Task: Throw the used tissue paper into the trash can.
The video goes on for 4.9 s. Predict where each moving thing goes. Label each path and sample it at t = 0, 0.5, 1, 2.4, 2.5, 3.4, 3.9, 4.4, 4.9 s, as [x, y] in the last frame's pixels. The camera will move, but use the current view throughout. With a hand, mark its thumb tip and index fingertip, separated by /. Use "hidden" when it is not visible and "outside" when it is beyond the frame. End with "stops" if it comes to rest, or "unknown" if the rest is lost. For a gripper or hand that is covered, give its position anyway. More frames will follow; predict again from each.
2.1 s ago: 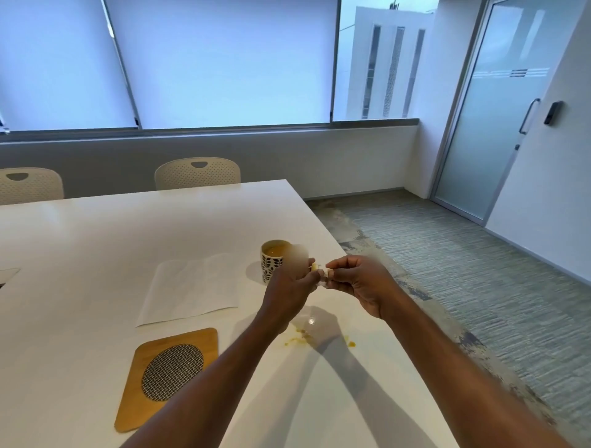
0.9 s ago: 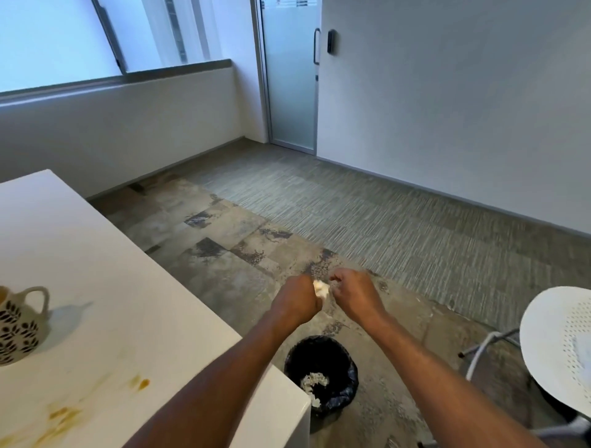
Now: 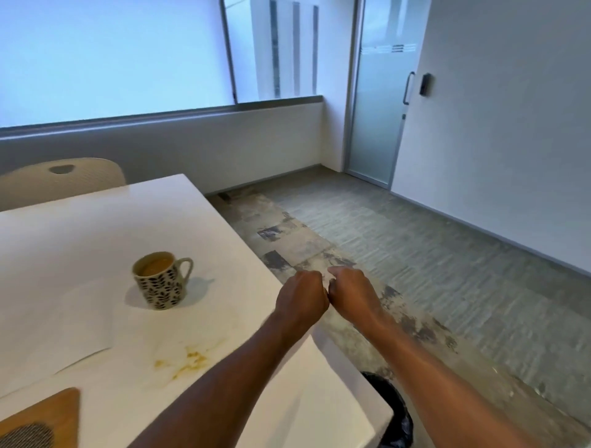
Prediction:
white tissue paper sheet: [51, 337] [51, 337] [51, 337] [191, 379] [205, 377] [227, 356] [203, 349] [182, 340] [216, 341]
left hand: [319, 286]/[317, 292] [192, 324]/[187, 335] [53, 361]/[44, 373] [154, 354]/[158, 345] [174, 356]/[178, 336] [205, 348]/[193, 323] [179, 367]/[168, 339] [173, 358]/[157, 333] [203, 352]/[187, 330]
right hand: [333, 284]/[330, 284] [215, 317]/[214, 322] [70, 355]/[81, 344] [181, 374]/[191, 364] [191, 374]/[205, 360] [213, 371]/[220, 323] [187, 360]/[192, 325] [173, 347]/[177, 315] [208, 341]/[213, 309]

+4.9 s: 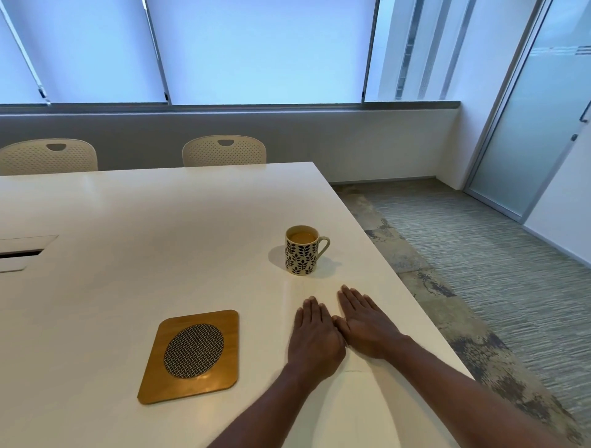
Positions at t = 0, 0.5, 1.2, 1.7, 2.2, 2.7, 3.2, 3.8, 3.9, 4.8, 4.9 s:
white tissue paper sheet: [332, 319] [345, 332] [296, 322] [308, 332] [330, 339] [315, 347] [317, 321] [332, 337] [327, 333] [316, 297] [317, 297]
left hand: [336, 324]/[321, 299] [341, 343]/[332, 315] [289, 316]/[279, 293] [302, 301]/[293, 279] [325, 337]/[327, 304] [304, 346]/[311, 313] [307, 315]/[310, 288] [319, 334]/[336, 323] [314, 329]/[332, 323] [306, 290]/[316, 278] [315, 295]/[325, 276]
right hand: [337, 316]/[342, 289] [347, 337]/[356, 307] [291, 324]/[289, 295] [302, 317]/[303, 286] [336, 345]/[328, 305] [312, 357]/[312, 319] [316, 322]/[313, 293] [338, 337]/[331, 316] [335, 325]/[327, 323] [315, 289]/[309, 264] [318, 281]/[314, 267]

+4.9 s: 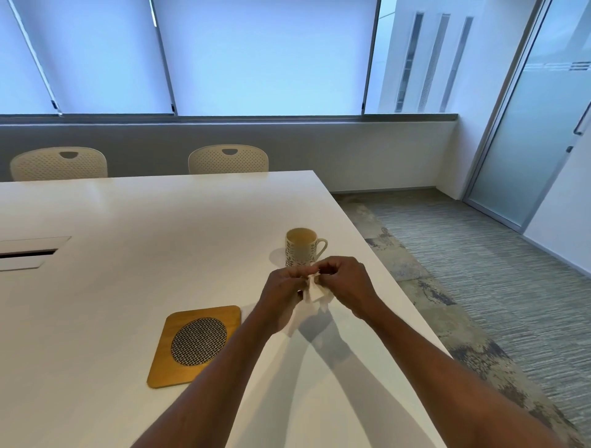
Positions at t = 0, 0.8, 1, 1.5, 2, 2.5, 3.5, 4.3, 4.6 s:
white tissue paper sheet: [313, 290] [298, 285] [300, 283] [313, 282] [336, 286] [372, 281] [504, 318] [501, 425] hidden
left hand: [312, 289]/[321, 271] [299, 284]/[299, 275] [298, 285]/[299, 280] [305, 279]/[309, 270] [334, 291]/[343, 282] [375, 272]/[378, 275] [495, 321]/[494, 318] [520, 344]/[519, 343] [472, 311]/[474, 312]
right hand: [315, 277]/[311, 264] [300, 278]/[299, 275] [301, 280]/[304, 275] [318, 280]/[315, 276] [330, 286]/[328, 272] [371, 281]/[370, 269] [499, 325]/[490, 313] [530, 354]/[527, 333] [499, 321]/[487, 308]

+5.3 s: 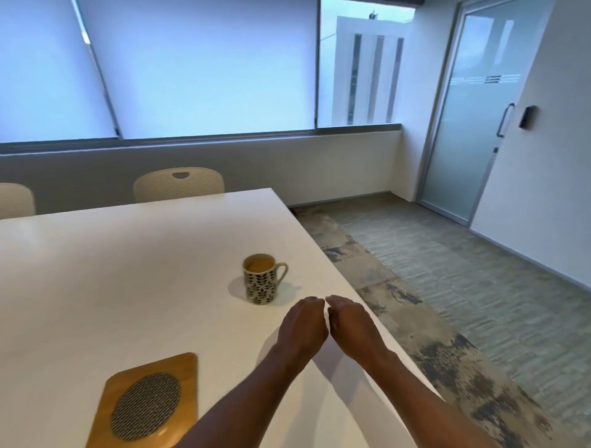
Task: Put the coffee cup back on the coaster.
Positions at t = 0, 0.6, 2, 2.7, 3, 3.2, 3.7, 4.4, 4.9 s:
square wooden coaster with mesh center: [145, 406] [145, 406] [241, 361] stops
left hand: [311, 312]/[316, 320] [174, 366]/[185, 357] [224, 354]/[215, 351] [232, 345]/[220, 340] [239, 321]/[223, 317] [240, 306]/[222, 303] [247, 288]/[228, 285] [265, 282]/[245, 267] [264, 278]/[242, 265]
right hand: [329, 309]/[319, 305] [190, 364]/[189, 362] [250, 356]/[259, 325] [252, 334]/[264, 314] [254, 317]/[266, 295] [254, 305]/[265, 286] [275, 272]/[281, 269] [278, 264]/[276, 260] [277, 263]/[274, 263]

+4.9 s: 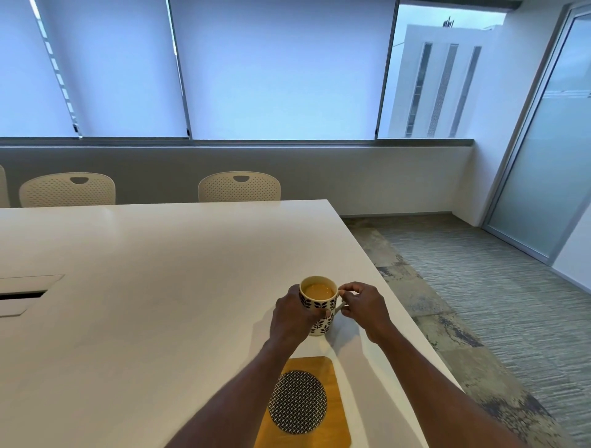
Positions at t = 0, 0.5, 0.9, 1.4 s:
leaf-patterned coffee mug: [319, 306] [307, 310] [293, 335] [297, 368]
left hand: [328, 309]/[305, 288] [319, 318]/[291, 292] [306, 346]/[277, 314] [312, 381]/[280, 342]
right hand: [342, 292]/[339, 290] [333, 293]/[329, 292] [322, 317]/[318, 316] [329, 346]/[325, 345]

